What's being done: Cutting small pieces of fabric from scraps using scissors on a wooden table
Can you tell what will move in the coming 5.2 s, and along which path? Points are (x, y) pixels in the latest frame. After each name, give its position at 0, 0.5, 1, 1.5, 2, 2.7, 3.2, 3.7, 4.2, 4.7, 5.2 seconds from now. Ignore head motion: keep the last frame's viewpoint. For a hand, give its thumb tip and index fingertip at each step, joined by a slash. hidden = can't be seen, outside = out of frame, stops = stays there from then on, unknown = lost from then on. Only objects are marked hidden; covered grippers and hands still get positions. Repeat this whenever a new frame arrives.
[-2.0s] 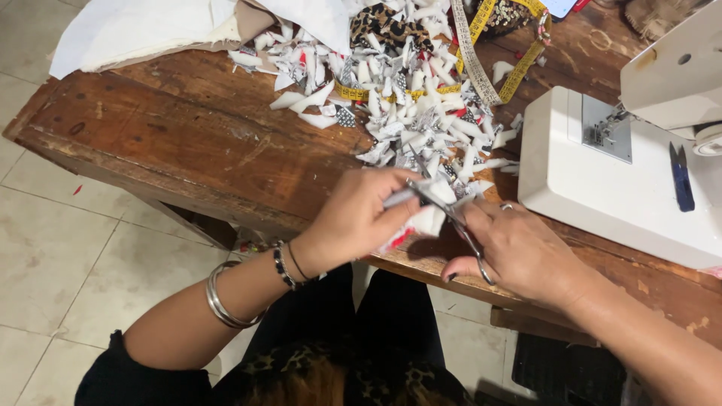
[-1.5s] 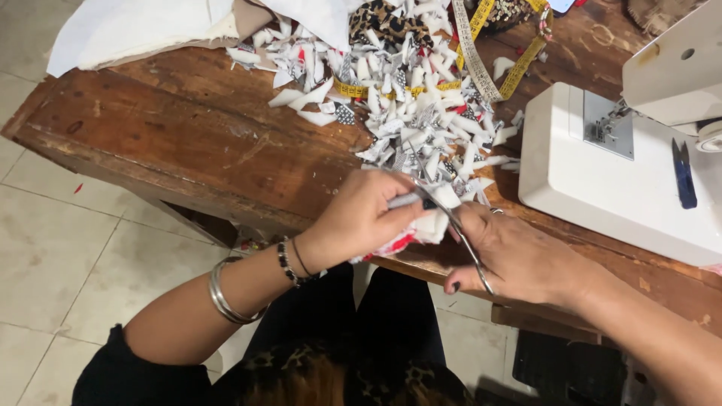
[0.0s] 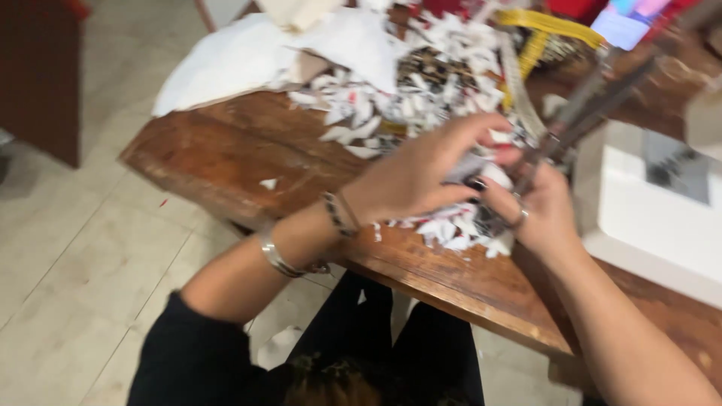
large metal scissors: (564, 130) (594, 138) (653, 130) (601, 138) (549, 143) (493, 142) (490, 148) (486, 151) (482, 151) (495, 153) (494, 150)
white fabric piece with black swirl and red trim: (468, 180) (469, 207) (518, 163) (487, 156) (469, 111) (451, 117) (456, 115) (458, 136) (449, 148) (447, 119) (457, 138)
left hand: (486, 193)/(509, 122) (468, 197)/(484, 206) (531, 185)/(546, 136) (492, 166)/(511, 152) (477, 111)/(490, 100) (466, 111)/(470, 115) (462, 107)/(461, 115) (460, 133)/(458, 142) (459, 140)/(458, 150) (476, 112)/(477, 103) (479, 130)/(484, 114)
right hand: (485, 188)/(497, 162) (501, 183)/(508, 159) (536, 152)/(559, 137) (503, 158)/(532, 141) (492, 175)/(516, 147) (469, 186)/(496, 181) (467, 192)/(495, 187) (459, 198)/(488, 190) (459, 200)/(488, 195) (463, 196)/(489, 182) (461, 196)/(492, 175)

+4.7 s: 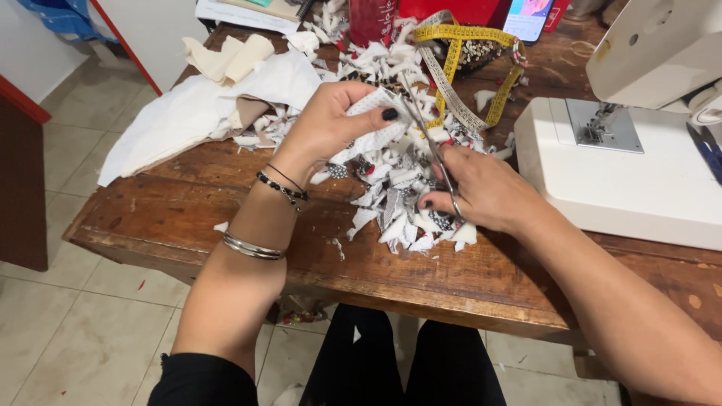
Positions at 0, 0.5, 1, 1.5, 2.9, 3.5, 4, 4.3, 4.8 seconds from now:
white fabric piece with black swirl and red trim: (375, 124) (391, 141) (386, 137) (391, 139) (366, 157) (368, 158) (366, 148) (378, 137) (390, 142)
left hand: (399, 112)/(399, 104) (408, 129)/(410, 114) (396, 121)/(401, 111) (385, 106)/(403, 52) (386, 129)/(385, 131) (384, 129)/(385, 130) (386, 120)/(385, 121) (397, 116)/(399, 101) (400, 124)/(407, 114)
right hand: (412, 195)/(438, 179) (410, 196)/(439, 171) (407, 193)/(434, 175) (415, 200)/(451, 160) (418, 202)/(447, 186) (423, 210)/(450, 193) (425, 190)/(453, 187) (421, 200)/(442, 178) (418, 203)/(445, 186)

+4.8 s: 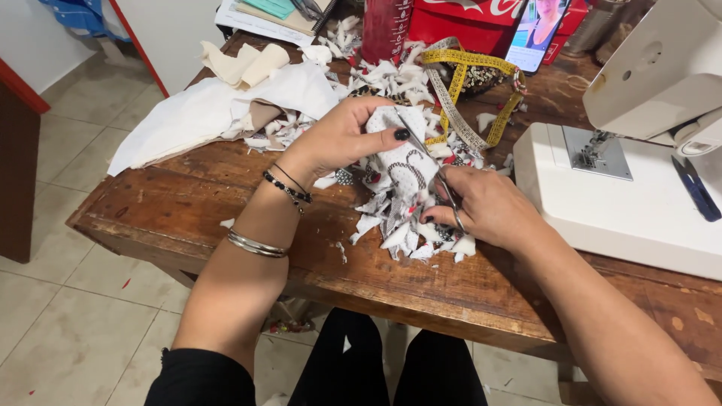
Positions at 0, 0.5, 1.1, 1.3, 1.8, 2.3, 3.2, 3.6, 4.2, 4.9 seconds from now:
large metal scissors: (432, 161) (431, 169) (432, 165) (450, 146) (488, 122) (504, 109) (453, 139) (457, 176) (532, 119) (547, 111)
white fabric piece with black swirl and red trim: (399, 152) (389, 148) (391, 156) (407, 152) (431, 143) (420, 129) (408, 94) (430, 138) (439, 135) (413, 156)
left hand: (410, 136)/(417, 127) (391, 132)/(391, 131) (400, 139)/(397, 139) (403, 141)/(408, 129) (420, 148)/(404, 147) (407, 128)/(411, 118) (396, 93)/(398, 67) (425, 130)/(403, 96) (421, 123)/(431, 102) (419, 150)/(431, 138)
right hand: (421, 213)/(446, 199) (424, 210)/(451, 206) (422, 206)/(450, 206) (430, 195)/(448, 196) (451, 169)/(464, 176) (458, 167)/(472, 166) (436, 187)/(437, 193) (434, 185)/(449, 204) (452, 169)/(469, 135) (458, 160)/(479, 144)

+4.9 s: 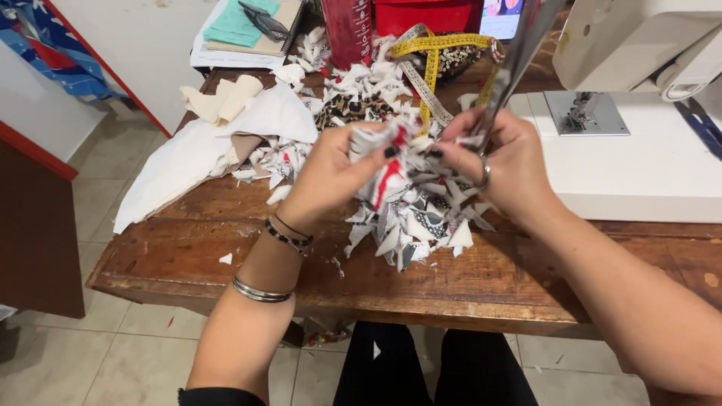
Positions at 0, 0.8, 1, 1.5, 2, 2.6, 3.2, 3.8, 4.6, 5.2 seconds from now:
large metal scissors: (502, 88) (475, 106) (481, 103) (415, 155) (410, 146) (418, 149) (418, 152) (419, 148) (416, 153) (408, 164)
white fabric piece with black swirl and red trim: (380, 160) (386, 149) (389, 150) (356, 123) (340, 125) (364, 136) (355, 126) (364, 137) (360, 157) (354, 165)
left hand: (384, 153)/(395, 138) (404, 153)/(397, 132) (400, 158)/(392, 147) (365, 142)/(362, 124) (356, 127)/(355, 115) (379, 134)/(367, 160) (360, 136)/(362, 135) (373, 142)/(379, 137) (376, 140)/(379, 133) (382, 154)/(386, 133)
right hand: (423, 156)/(442, 135) (417, 169)/(432, 153) (420, 160)/(434, 145) (412, 225)/(433, 194) (412, 211)/(437, 193) (409, 217)/(429, 191) (412, 210)/(437, 196) (415, 209)/(436, 191) (410, 219)/(433, 192) (405, 221)/(429, 204)

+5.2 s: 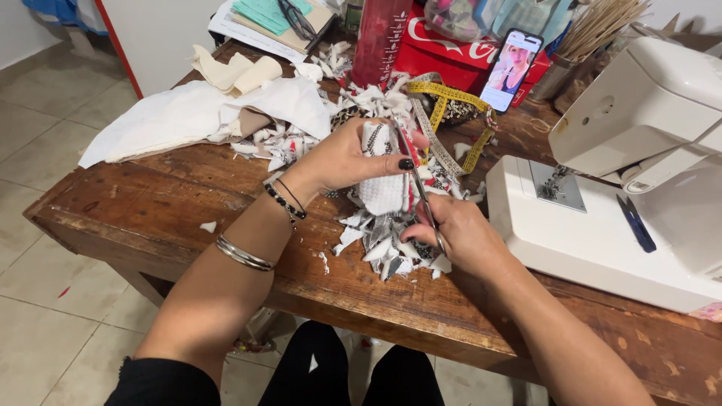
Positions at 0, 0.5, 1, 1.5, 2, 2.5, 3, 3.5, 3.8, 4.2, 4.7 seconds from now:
large metal scissors: (419, 184) (457, 159) (425, 176) (417, 175) (471, 153) (527, 150) (484, 153) (436, 169) stops
white fabric piece with black swirl and red trim: (386, 167) (371, 146) (385, 155) (376, 151) (396, 177) (426, 160) (409, 140) (403, 132) (397, 120) (404, 126) (397, 121)
left hand: (419, 164)/(421, 148) (402, 133)/(404, 103) (416, 145)/(411, 123) (410, 136)/(403, 121) (423, 198)/(428, 114) (412, 172)/(412, 152) (390, 116)/(405, 102) (384, 110)/(399, 97) (375, 97)/(391, 83) (381, 103)/(395, 90) (376, 99)/(395, 86)
right hand: (403, 233)/(426, 225) (450, 201)/(421, 205) (412, 229)/(412, 221) (404, 222)/(421, 229) (428, 185)/(425, 165) (457, 173)/(465, 166) (427, 193)/(431, 186) (412, 218)/(424, 213) (408, 215)/(426, 221) (415, 221)/(424, 216) (415, 216)/(424, 223)

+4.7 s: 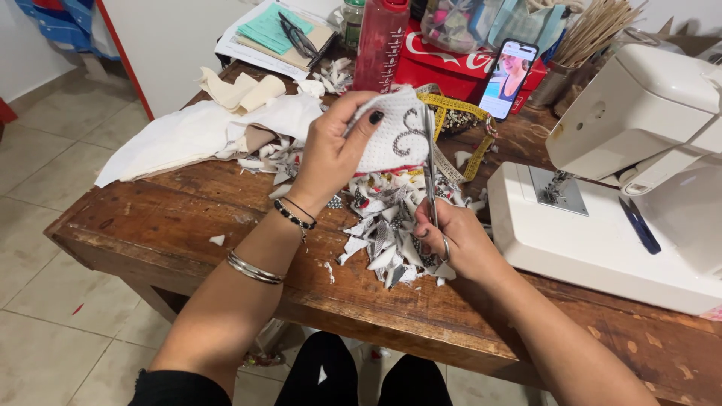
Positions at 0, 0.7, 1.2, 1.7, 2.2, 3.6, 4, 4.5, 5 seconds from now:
large metal scissors: (430, 180) (441, 173) (424, 185) (419, 185) (428, 179) (414, 197) (433, 173) (505, 155) (482, 156)
white fabric piece with black swirl and red trim: (391, 133) (385, 138) (378, 161) (376, 158) (383, 156) (373, 204) (374, 194) (421, 189) (429, 170)
left hand: (371, 113)/(388, 100) (378, 115)/(388, 103) (394, 153)/(387, 145) (394, 148)/(391, 149) (387, 135)/(386, 136) (402, 184)/(393, 184) (391, 177)/(389, 174) (386, 122)/(416, 134) (429, 181)/(431, 176)
right hand: (414, 224)/(424, 230) (420, 215)/(425, 218) (408, 235)/(428, 228) (404, 246)/(424, 234) (412, 227)/(432, 226) (403, 245)/(424, 237) (419, 223)/(433, 221) (434, 190)/(445, 184) (422, 201)/(429, 189)

